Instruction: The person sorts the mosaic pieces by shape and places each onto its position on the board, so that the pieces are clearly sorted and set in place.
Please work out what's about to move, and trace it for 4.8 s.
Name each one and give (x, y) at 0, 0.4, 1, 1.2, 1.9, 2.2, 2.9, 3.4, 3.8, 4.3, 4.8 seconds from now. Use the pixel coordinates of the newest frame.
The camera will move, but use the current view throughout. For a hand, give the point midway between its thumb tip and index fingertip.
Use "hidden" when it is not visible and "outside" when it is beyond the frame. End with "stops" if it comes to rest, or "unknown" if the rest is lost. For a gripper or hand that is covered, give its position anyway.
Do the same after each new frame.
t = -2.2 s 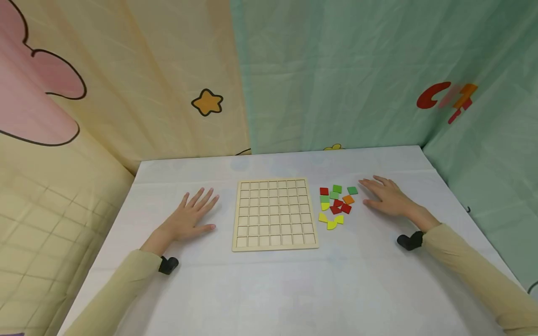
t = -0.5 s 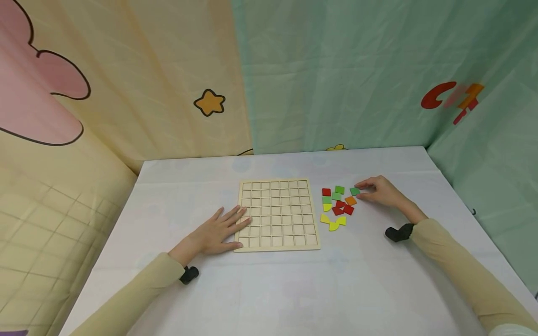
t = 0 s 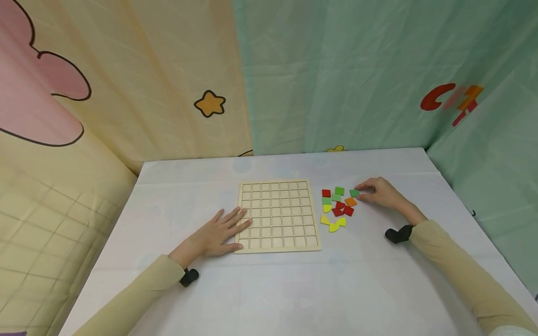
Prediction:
green square tile: (355, 193) (354, 193) (354, 193) (354, 193) (354, 193) (355, 193) (354, 191) (351, 189) (343, 188) (332, 189) (320, 192)
right hand: (357, 194) (356, 194) (357, 194) (357, 194) (358, 195) (358, 195) (358, 193) (354, 192) (346, 190) (334, 192) (322, 195)

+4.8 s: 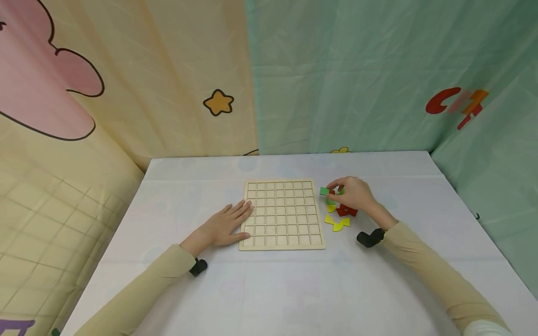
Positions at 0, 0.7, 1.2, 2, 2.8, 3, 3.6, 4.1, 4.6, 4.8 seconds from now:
green square tile: (324, 191) (302, 192) (291, 191) (276, 186) (260, 183) (257, 183) (252, 185) stops
right hand: (327, 194) (304, 194) (291, 193) (276, 187) (259, 184) (256, 183) (252, 185) (251, 186) (253, 184) (256, 182)

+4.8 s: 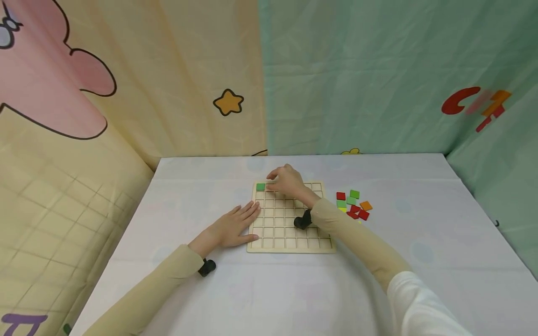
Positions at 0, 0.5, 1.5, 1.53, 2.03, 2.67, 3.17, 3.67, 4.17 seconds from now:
right hand: (264, 183) (275, 181) (311, 183) (313, 183) (334, 185) (355, 186) (360, 191) stops

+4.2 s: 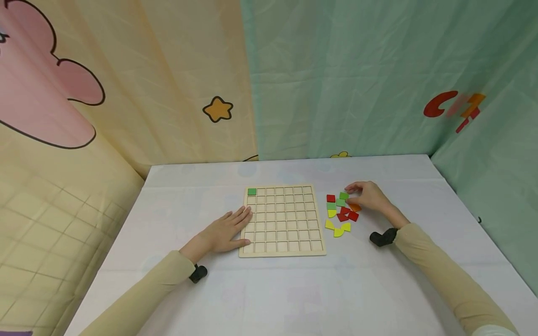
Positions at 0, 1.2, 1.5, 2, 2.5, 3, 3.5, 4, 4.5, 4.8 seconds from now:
lime green square tile: (344, 196) (347, 196) (347, 196) (347, 196) (347, 194) (342, 192) (330, 194) (317, 194) (306, 197) (299, 197)
right hand: (346, 196) (348, 197) (350, 198) (350, 198) (349, 197) (344, 195) (331, 196) (317, 197) (306, 199) (298, 198)

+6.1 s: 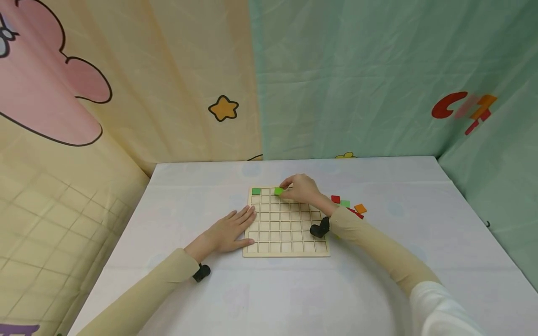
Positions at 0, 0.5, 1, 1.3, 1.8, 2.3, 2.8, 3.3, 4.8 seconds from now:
lime green square tile: (279, 191) (273, 190) (268, 189) stops
right hand: (278, 192) (272, 190) (267, 190) (265, 191) (265, 191) (264, 191) (264, 191) (268, 189) (310, 183)

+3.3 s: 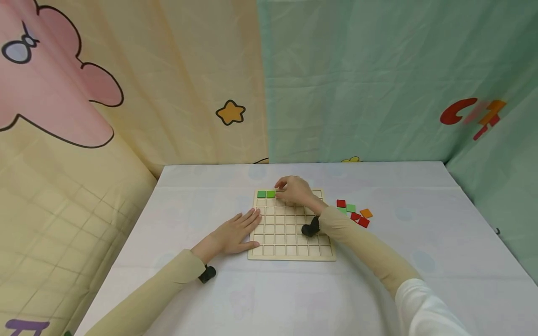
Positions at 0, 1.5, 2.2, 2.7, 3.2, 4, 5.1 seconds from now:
right hand: (273, 192) (315, 186) (337, 192) (345, 199) (346, 203) (343, 203) (341, 203)

